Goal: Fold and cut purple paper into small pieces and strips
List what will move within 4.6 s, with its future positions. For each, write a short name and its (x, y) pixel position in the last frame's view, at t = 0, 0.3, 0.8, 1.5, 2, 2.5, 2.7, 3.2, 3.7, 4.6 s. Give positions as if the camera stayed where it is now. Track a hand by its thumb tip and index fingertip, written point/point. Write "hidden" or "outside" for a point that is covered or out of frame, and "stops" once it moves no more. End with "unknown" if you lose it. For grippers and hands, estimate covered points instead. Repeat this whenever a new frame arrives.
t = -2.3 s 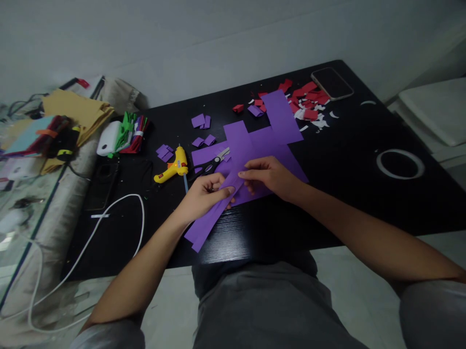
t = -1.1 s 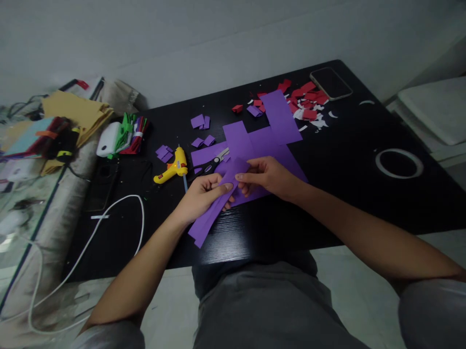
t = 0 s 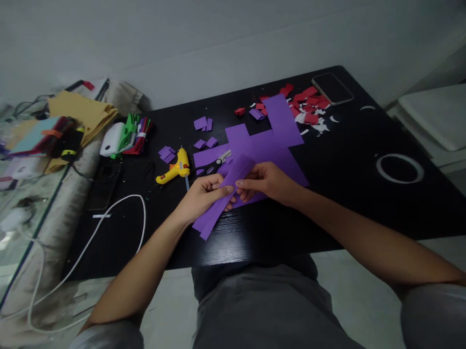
long folded purple paper strip: (224, 194) (223, 197) (221, 200) (228, 190) (229, 187) (229, 188) (230, 185) (233, 179) (236, 175) (240, 170)
right hand: (233, 189)/(237, 187) (232, 188)/(236, 189) (237, 175)/(249, 181) (236, 173)/(245, 178) (230, 184)/(238, 187) (230, 189)/(235, 188) (232, 184)/(237, 186) (229, 187)/(237, 187) (233, 180)/(240, 182) (231, 182)/(236, 184)

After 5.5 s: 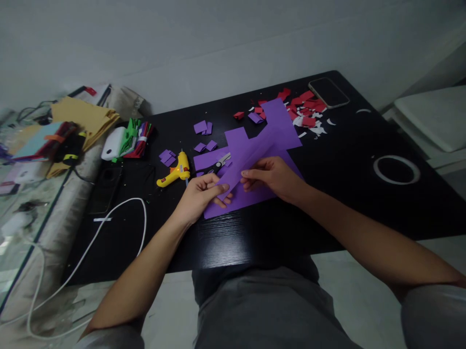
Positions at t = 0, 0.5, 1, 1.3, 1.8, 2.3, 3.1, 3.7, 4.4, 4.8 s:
long folded purple paper strip: (242, 167) (243, 168) (243, 168) (241, 170) (223, 199) (223, 197) (240, 153) (247, 218) (239, 227) (219, 215)
left hand: (232, 187)/(224, 191) (234, 188)/(228, 189) (235, 190)/(229, 195) (235, 190)/(229, 195) (237, 189)/(233, 194) (236, 187)/(229, 193) (204, 164)/(201, 164) (227, 189)/(225, 183) (233, 193)/(230, 173) (229, 178)/(230, 187)
right hand: (238, 174)/(242, 176) (235, 181)/(240, 183) (237, 172)/(249, 181) (251, 158)/(261, 165) (234, 181)/(243, 187) (242, 167)/(246, 174) (279, 144)/(274, 148) (233, 181)/(237, 188) (230, 187)/(236, 189) (235, 177)/(239, 177)

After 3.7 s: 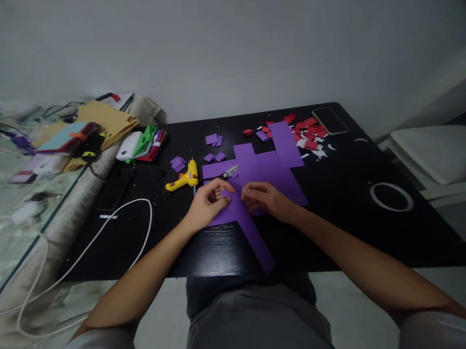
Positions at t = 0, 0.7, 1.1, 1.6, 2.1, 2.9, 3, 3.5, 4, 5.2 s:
long folded purple paper strip: (250, 229) (242, 236) (224, 223) (221, 219) (217, 219) (219, 225) (219, 225) (219, 226) (218, 230) (216, 226)
left hand: (234, 199)/(232, 193) (239, 203)/(237, 184) (236, 189)/(235, 197) (238, 188)/(238, 198) (244, 195)/(237, 203) (241, 194)/(237, 200) stops
right hand: (241, 192)/(243, 199) (237, 197)/(241, 200) (242, 189)/(246, 189) (239, 197)/(246, 190) (239, 193)/(244, 191) (239, 193)/(241, 192) (239, 194)/(240, 193) (240, 194)/(243, 191) (238, 201)/(240, 194) (240, 201)/(240, 199)

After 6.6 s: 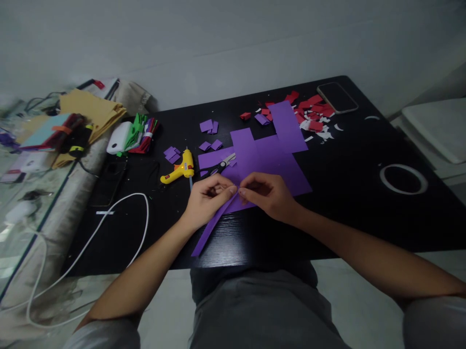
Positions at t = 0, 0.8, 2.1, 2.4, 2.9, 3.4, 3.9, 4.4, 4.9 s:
long folded purple paper strip: (214, 220) (220, 217) (222, 207) (221, 208) (221, 210) (219, 207) (217, 214) stops
right hand: (237, 194)/(241, 193) (240, 190)/(242, 191) (242, 176)/(245, 179) (242, 175)/(246, 177) (242, 175)/(245, 177) (241, 177)/(243, 178) (237, 187)/(241, 185) (238, 186)/(240, 184) (241, 181)/(244, 179)

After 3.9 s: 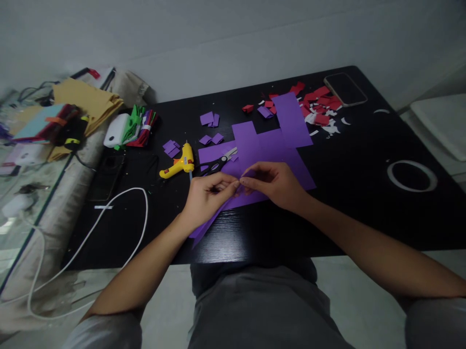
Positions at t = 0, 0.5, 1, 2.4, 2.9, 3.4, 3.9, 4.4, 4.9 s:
long folded purple paper strip: (218, 210) (218, 208) (218, 208) (221, 200) (225, 198) (227, 198) (228, 196) (235, 191) (237, 190)
right hand: (239, 182)/(242, 180) (240, 181)/(242, 180) (242, 176)/(246, 174) (247, 164)/(251, 169) (240, 178)/(248, 182) (240, 176)/(251, 184) (238, 180)/(246, 184) (239, 177)/(243, 179) (240, 180)/(242, 178)

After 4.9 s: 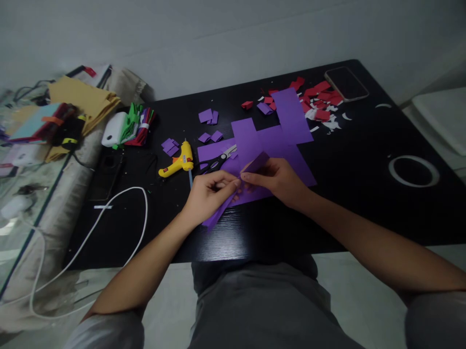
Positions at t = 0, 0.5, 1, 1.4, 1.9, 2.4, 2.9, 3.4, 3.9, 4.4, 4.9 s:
long folded purple paper strip: (237, 188) (241, 181) (243, 176) (245, 174) (255, 158) (257, 187) (253, 210) (244, 220) (255, 219) (258, 219) (268, 217)
left hand: (245, 183)/(241, 188) (244, 180)/(239, 186) (243, 179)/(237, 186) (243, 181)/(236, 186) (233, 173)/(229, 180) (214, 167)/(217, 168) (238, 181)/(235, 167) (238, 183)/(240, 172) (239, 183)/(236, 174) (240, 186)/(240, 172) (237, 188)/(239, 182)
right hand: (239, 178)/(242, 175) (244, 167)/(248, 170) (236, 176)/(243, 182) (238, 173)/(245, 181) (254, 149)/(259, 159) (243, 183)/(237, 183) (233, 194)/(232, 198) (237, 186)/(237, 185) (236, 184)/(241, 183) (237, 183)/(241, 182) (238, 184)/(241, 186)

